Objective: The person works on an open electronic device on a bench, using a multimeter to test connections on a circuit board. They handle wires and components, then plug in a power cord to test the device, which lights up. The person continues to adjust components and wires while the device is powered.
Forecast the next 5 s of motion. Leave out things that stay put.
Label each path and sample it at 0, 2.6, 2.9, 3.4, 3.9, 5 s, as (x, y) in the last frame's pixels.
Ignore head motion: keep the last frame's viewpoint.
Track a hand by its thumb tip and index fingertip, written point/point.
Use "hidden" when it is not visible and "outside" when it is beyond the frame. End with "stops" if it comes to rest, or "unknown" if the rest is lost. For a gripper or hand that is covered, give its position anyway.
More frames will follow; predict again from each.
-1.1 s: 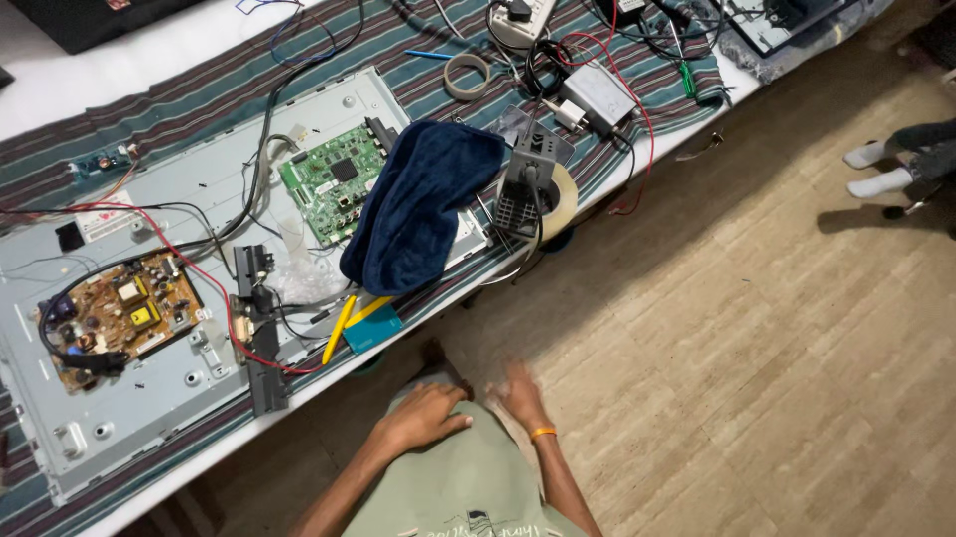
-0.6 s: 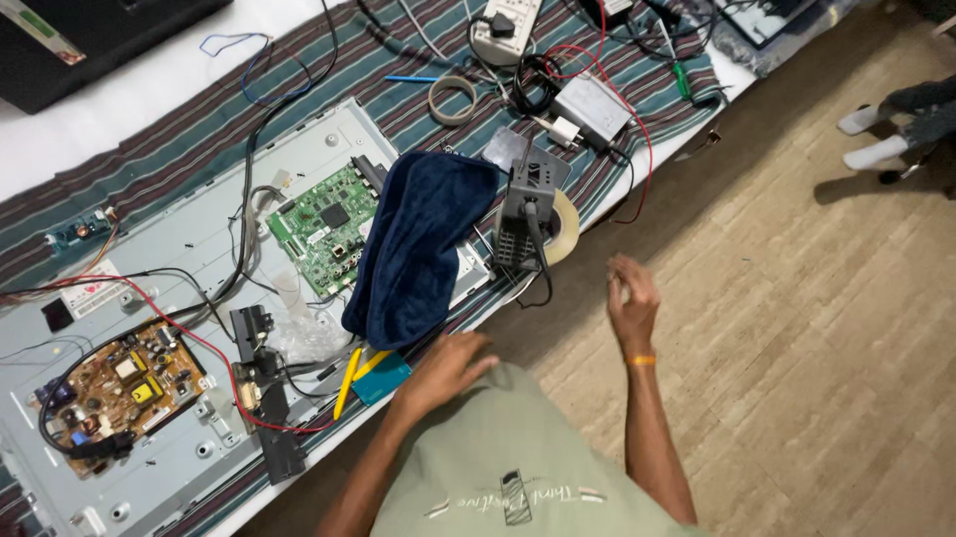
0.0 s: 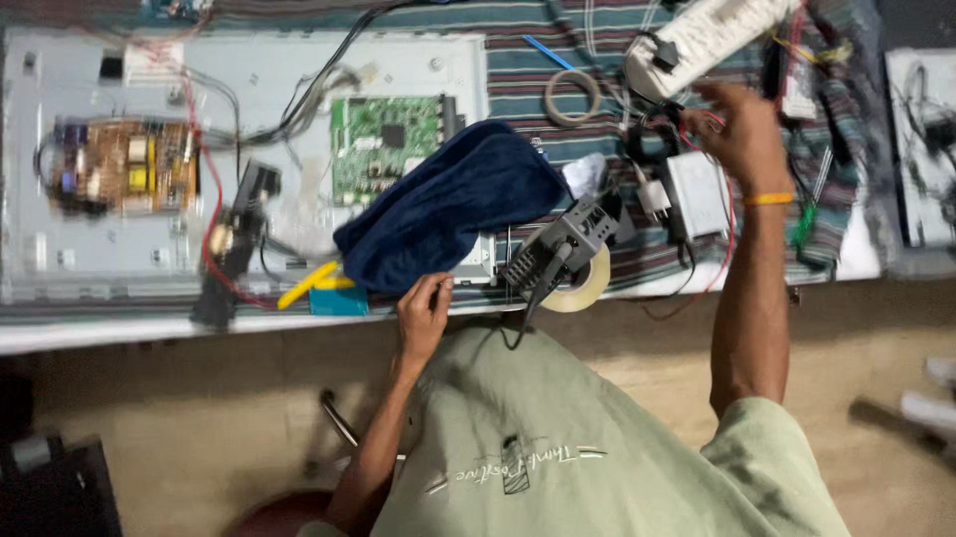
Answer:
left hand: (448, 282)/(448, 278) (444, 385)/(452, 392) (443, 383)/(451, 391) (446, 357)/(455, 368) (439, 327)/(452, 328) (312, 419)/(323, 425)
right hand: (687, 111)/(701, 87) (669, 51)/(680, 13) (672, 47)/(678, 15) (686, 60)/(677, 35) (681, 72)/(673, 35) unknown

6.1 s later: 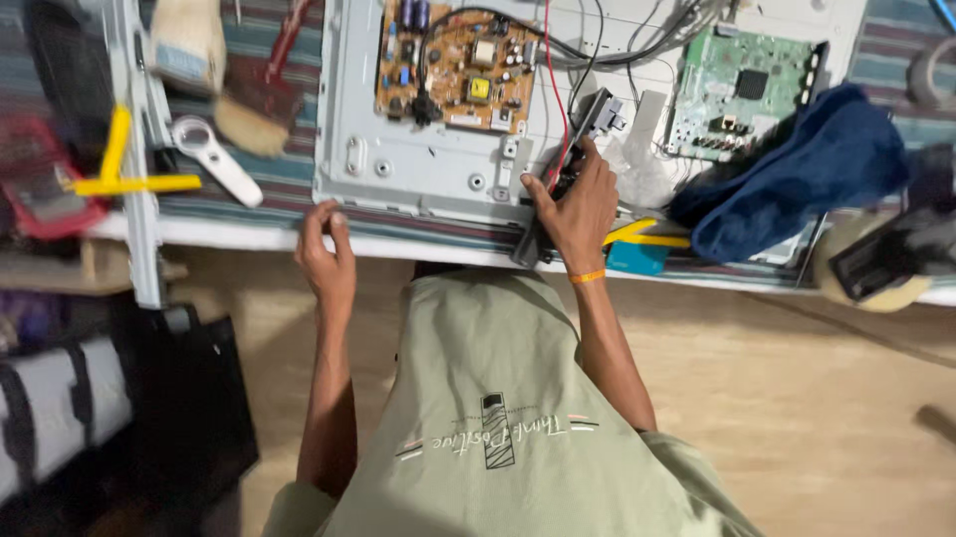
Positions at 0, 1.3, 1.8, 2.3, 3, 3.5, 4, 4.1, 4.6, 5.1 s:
long black plastic bracket with button board: (568, 176) (559, 170) (554, 161) stops
left hand: (338, 217)/(334, 204) (433, 276)/(448, 266) (406, 219)/(438, 260) (426, 307)/(440, 299) (497, 255)/(517, 254) (481, 301)/(483, 297) (466, 269)/(493, 291) (441, 275)/(499, 311) (450, 347)/(487, 331) (449, 345)/(482, 331)
right hand: (529, 180)/(585, 143) (531, 184)/(554, 172) (526, 172)/(554, 164) stops

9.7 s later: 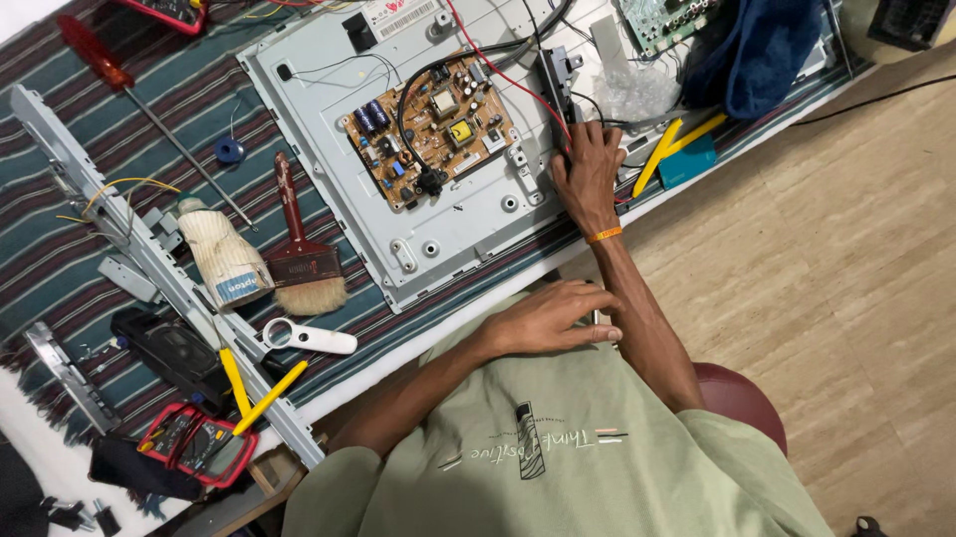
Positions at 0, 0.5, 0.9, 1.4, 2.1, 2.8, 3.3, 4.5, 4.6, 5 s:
left hand: (615, 338)/(619, 312) (613, 338)/(616, 312) (613, 336)/(614, 312) (613, 338)/(613, 311) (613, 336)/(615, 311) (603, 326)/(606, 299) (590, 320)/(588, 296) (550, 298)/(551, 289) stops
right hand: (557, 158)/(567, 133) (556, 157)/(567, 131) (555, 157)/(565, 133) (554, 158)/(563, 133) (553, 156)/(560, 131) (557, 174)/(588, 129) (612, 179)/(631, 154) (561, 284)/(562, 278) (560, 281)/(562, 273) (564, 264)/(561, 255)

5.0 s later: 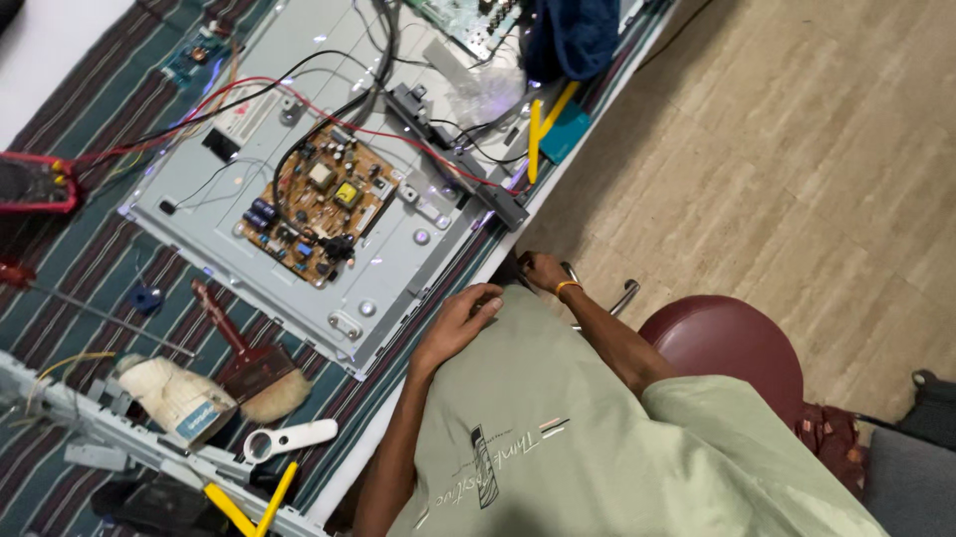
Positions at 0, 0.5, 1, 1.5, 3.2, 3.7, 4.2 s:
dark blue cloth: (572, 33) (572, 33) (572, 33) (572, 33) (572, 33) outside (759, 81)
teal plastic card: (565, 133) (565, 133) (565, 133) (586, 144) hidden (99, 330) (99, 330)
left hand: (499, 303)/(499, 292) (450, 323)/(450, 312) (488, 314)/(480, 297) (453, 295)/(472, 286) unknown
right hand: (516, 261)/(511, 254) (583, 174)/(600, 164) (546, 156)/(589, 94) (588, 153)/(601, 118) (434, 289)/(429, 280) (527, 37)/outside (852, 94)/(859, 87)

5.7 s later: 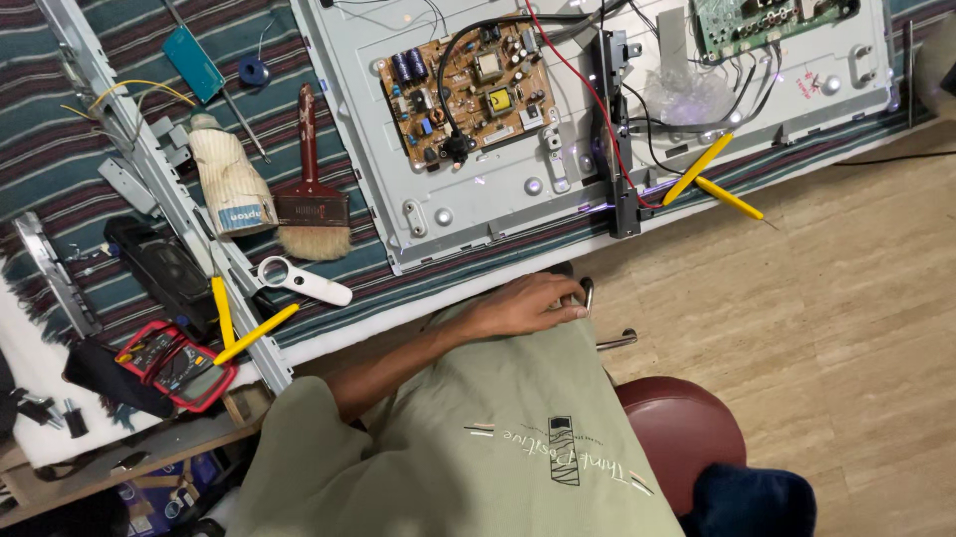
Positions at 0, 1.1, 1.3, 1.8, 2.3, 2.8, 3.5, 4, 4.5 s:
yellow test probe with red lead: (698, 169) (698, 169) (698, 169) (698, 169) (652, 205) (565, 152) (385, 174) (373, 197) (381, 185)
yellow test probe with black lead: (729, 198) (771, 202) (780, 203) (779, 206) (825, 284) (893, 110) (861, 76) (834, 47) hidden
left hand: (583, 316)/(580, 303) (679, 304)/(667, 278) (698, 308)/(683, 283) (712, 295)/(696, 277) (697, 228)/(683, 202) (568, 177)/(577, 155) (334, 143)/(372, 157) (330, 158)/(361, 178) (336, 145)/(367, 166)
right hand: (694, 419)/(701, 444) (696, 201)/(710, 175) (701, 194)/(711, 180) (696, 190)/(696, 164) (692, 229)/(705, 199) (824, 90)/(843, 76) outside outside outside

